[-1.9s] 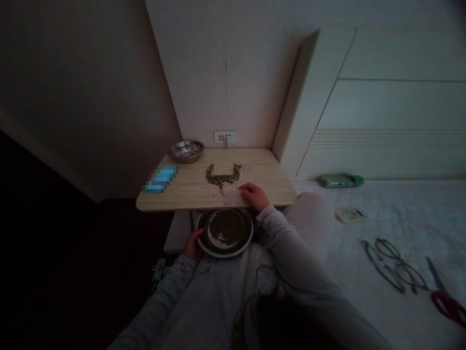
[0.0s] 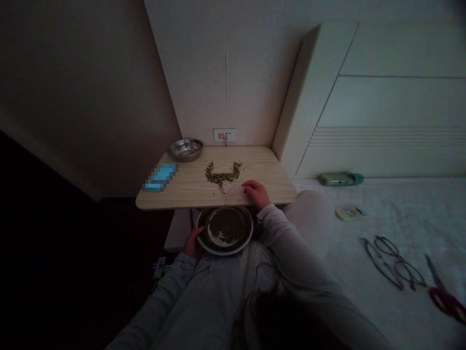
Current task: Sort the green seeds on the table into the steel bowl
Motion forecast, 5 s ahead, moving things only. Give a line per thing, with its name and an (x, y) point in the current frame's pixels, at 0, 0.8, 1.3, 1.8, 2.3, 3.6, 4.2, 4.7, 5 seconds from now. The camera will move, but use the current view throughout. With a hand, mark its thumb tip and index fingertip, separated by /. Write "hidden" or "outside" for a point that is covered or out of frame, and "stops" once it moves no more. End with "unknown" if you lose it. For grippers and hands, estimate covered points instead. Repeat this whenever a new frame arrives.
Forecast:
clear plastic scraper: (234, 193) (237, 187) (225, 197) (240, 194) (248, 184) (244, 186) (232, 185) stops
right hand: (247, 190)/(242, 188) (248, 185)/(245, 182) (237, 198)/(232, 196) (248, 198)/(244, 196) (258, 186)/(254, 184) (255, 185)/(251, 182) (242, 185)/(239, 181) stops

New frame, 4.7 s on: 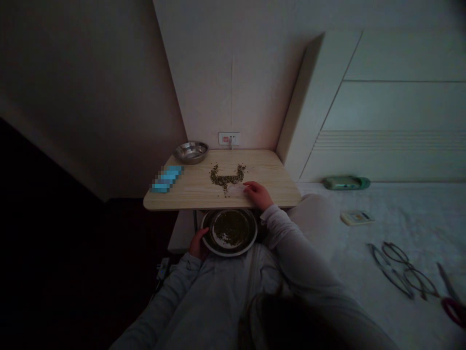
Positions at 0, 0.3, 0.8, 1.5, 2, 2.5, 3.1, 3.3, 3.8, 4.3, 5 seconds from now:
clear plastic scraper: (236, 191) (236, 191) (236, 191) (236, 192) (236, 194) (238, 195) (229, 187) (227, 188) (226, 193) (230, 192) (236, 192)
right hand: (247, 190)/(243, 186) (247, 190)/(243, 186) (247, 189)/(243, 185) (248, 191)/(243, 188) (248, 191)/(244, 189) (249, 191)/(244, 189) (239, 187)/(235, 184) (237, 187)/(233, 184) (237, 191)/(232, 188) (240, 190)/(236, 188) (246, 190)/(242, 187)

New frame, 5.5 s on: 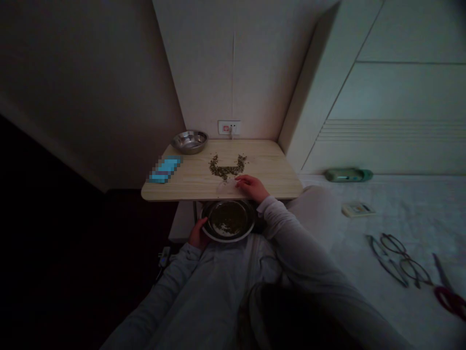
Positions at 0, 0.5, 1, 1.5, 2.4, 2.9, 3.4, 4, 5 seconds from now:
clear plastic scraper: (227, 186) (235, 178) (236, 179) (229, 188) (251, 177) (259, 165) (235, 176) (235, 181) (247, 186)
right hand: (239, 184)/(235, 181) (246, 177)/(243, 175) (243, 185)/(241, 174) (239, 191)/(234, 183) (260, 180)/(257, 174) (266, 172)/(266, 166) (245, 177)/(243, 173) (245, 179)/(242, 176) (258, 186)/(255, 182)

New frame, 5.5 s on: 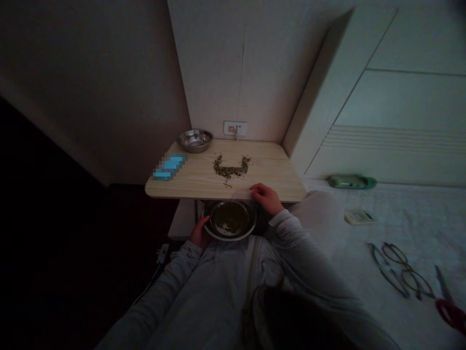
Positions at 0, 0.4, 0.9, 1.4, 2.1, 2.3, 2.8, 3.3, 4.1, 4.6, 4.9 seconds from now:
clear plastic scraper: (242, 194) (240, 181) (240, 185) (238, 188) (238, 184) stops
right hand: (253, 194)/(250, 191) (250, 181)/(247, 178) (251, 183)/(248, 181) (249, 186)/(246, 184) (250, 184)/(247, 181) stops

